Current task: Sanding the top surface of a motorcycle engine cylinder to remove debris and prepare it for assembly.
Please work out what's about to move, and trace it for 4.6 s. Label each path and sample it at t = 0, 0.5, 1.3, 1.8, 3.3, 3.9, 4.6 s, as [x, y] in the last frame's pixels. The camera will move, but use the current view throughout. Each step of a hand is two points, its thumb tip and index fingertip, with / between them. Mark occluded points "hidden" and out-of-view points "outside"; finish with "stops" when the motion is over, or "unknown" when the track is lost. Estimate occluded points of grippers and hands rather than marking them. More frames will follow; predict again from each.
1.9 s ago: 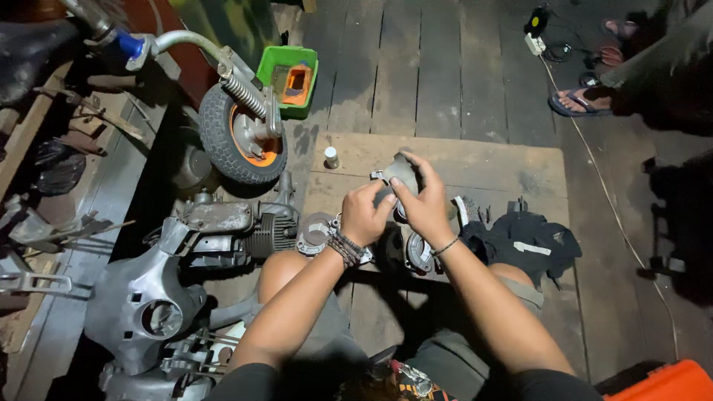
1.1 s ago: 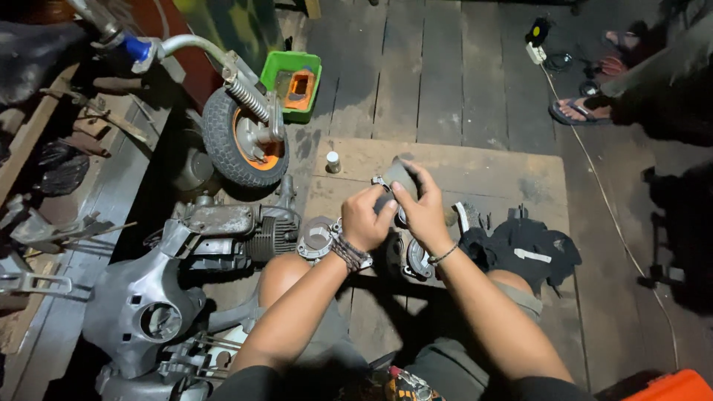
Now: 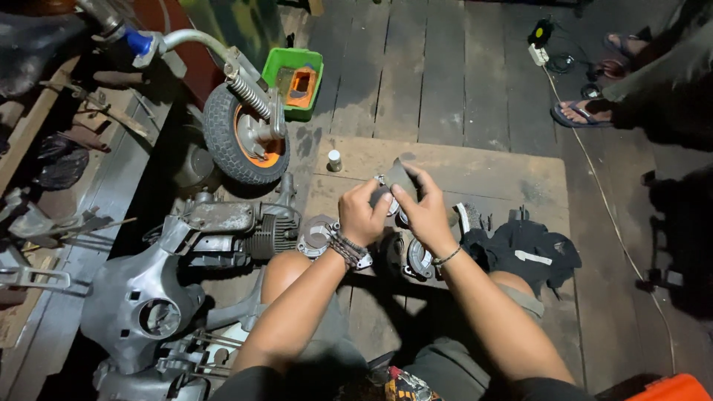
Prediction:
left hand: [389, 194]/[378, 201] [399, 205]/[385, 209] [394, 199]/[382, 203] [388, 195]/[378, 198] [393, 199]/[383, 204] [388, 193]/[379, 197] [393, 203]/[379, 209]

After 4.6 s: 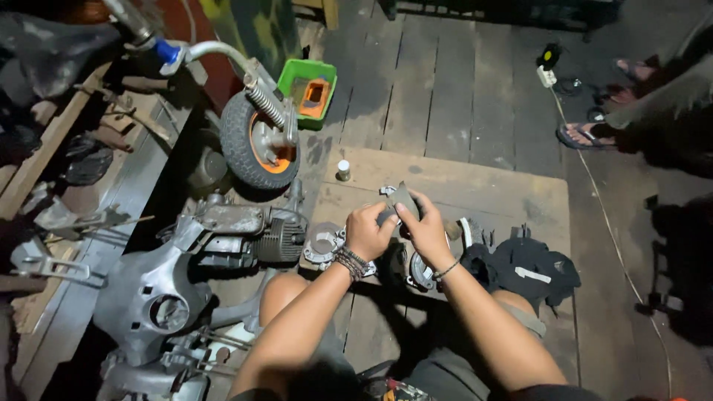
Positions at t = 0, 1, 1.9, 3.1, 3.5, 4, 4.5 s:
grey sandpaper sheet: [403, 200] [396, 203] [395, 210] [389, 203] stops
small flanged metal engine cylinder part: [389, 207] [385, 221] [381, 223] stops
left hand: [397, 217]/[384, 222] [396, 235]/[389, 227] [383, 224]/[371, 232] stops
right hand: [400, 208]/[407, 192] [395, 213]/[400, 200] [388, 219]/[393, 203] [385, 212]/[388, 196] stops

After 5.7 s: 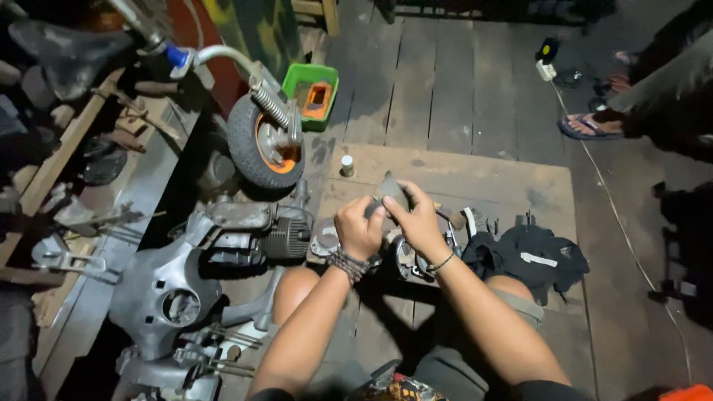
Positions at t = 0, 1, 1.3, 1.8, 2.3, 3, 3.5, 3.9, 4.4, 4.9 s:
grey sandpaper sheet: [391, 190] [391, 188] [393, 185] [390, 185] [390, 190] [393, 188] [396, 188] [435, 166] [399, 188] [400, 189]
small flanged metal engine cylinder part: [378, 205] [378, 206] [379, 204] [383, 211] [376, 205] [383, 212] [381, 206] [384, 201] [392, 208] [394, 208]
left hand: [383, 207]/[374, 217] [383, 206]/[372, 217] [385, 203]/[372, 216] [392, 214]/[380, 222] [377, 205]/[370, 217] [391, 213]/[379, 221] [385, 205]/[376, 214] [378, 201]/[370, 212] [385, 200]/[385, 220] [381, 192]/[379, 214]
right hand: [386, 198]/[390, 181] [388, 196]/[393, 180] [390, 196]/[394, 181] [388, 193]/[391, 179] [385, 200]/[386, 185] [389, 196]/[390, 181] [388, 197]/[392, 181] [436, 168]/[433, 170] [397, 192]/[401, 181] [397, 196]/[405, 179]

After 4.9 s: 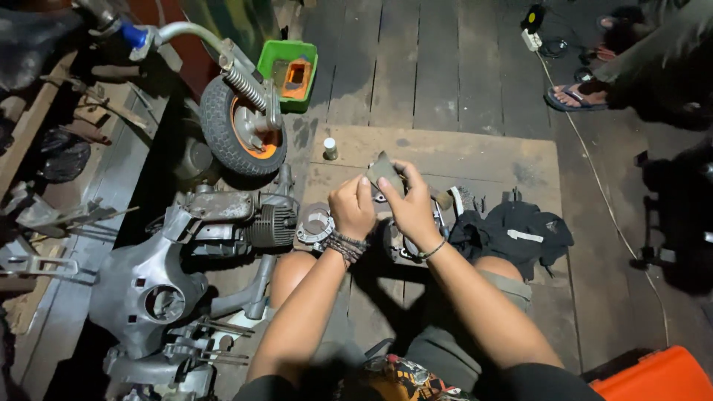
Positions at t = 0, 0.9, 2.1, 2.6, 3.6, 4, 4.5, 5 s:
grey sandpaper sheet: [383, 173] [381, 167] [355, 157] [363, 167] [362, 172] [358, 173] [357, 172] [364, 170]
small flanged metal engine cylinder part: [378, 193] [379, 187] [361, 196] [367, 188] [370, 184] [365, 184] [357, 193] [363, 194]
left hand: [363, 176]/[363, 199] [370, 185]/[370, 203] [348, 176]/[350, 200] [349, 175]/[348, 196] [345, 177]/[344, 197] [350, 176]/[347, 198] [342, 177]/[340, 199] [349, 178]/[348, 203]
right hand: [381, 180]/[389, 162] [379, 173]/[386, 148] [344, 216]/[352, 167] [355, 225]/[359, 178] [355, 230]/[358, 185] [351, 223]/[355, 176] [359, 220]/[350, 180] [372, 203]/[358, 179]

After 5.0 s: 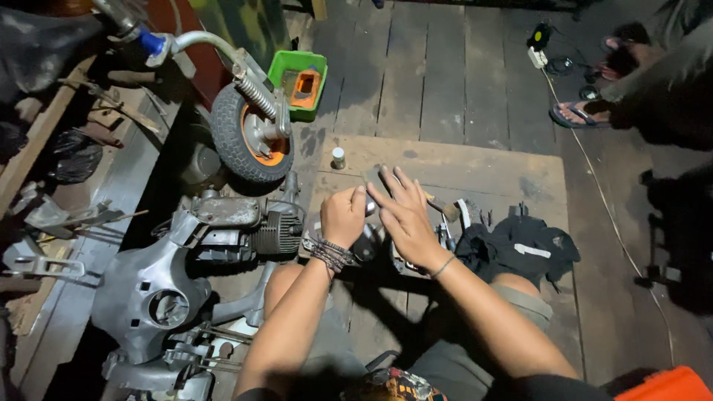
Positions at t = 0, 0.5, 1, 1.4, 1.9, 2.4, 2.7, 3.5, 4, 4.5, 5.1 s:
right hand: [382, 212]/[368, 188] [383, 206]/[374, 185] [374, 222]/[366, 189] [372, 220]/[367, 183] [371, 224]/[366, 185] [368, 221]/[370, 181] [367, 229]/[368, 186] [372, 223]/[376, 181] [375, 230]/[374, 187] [368, 220]/[370, 181] [365, 218]/[370, 177]

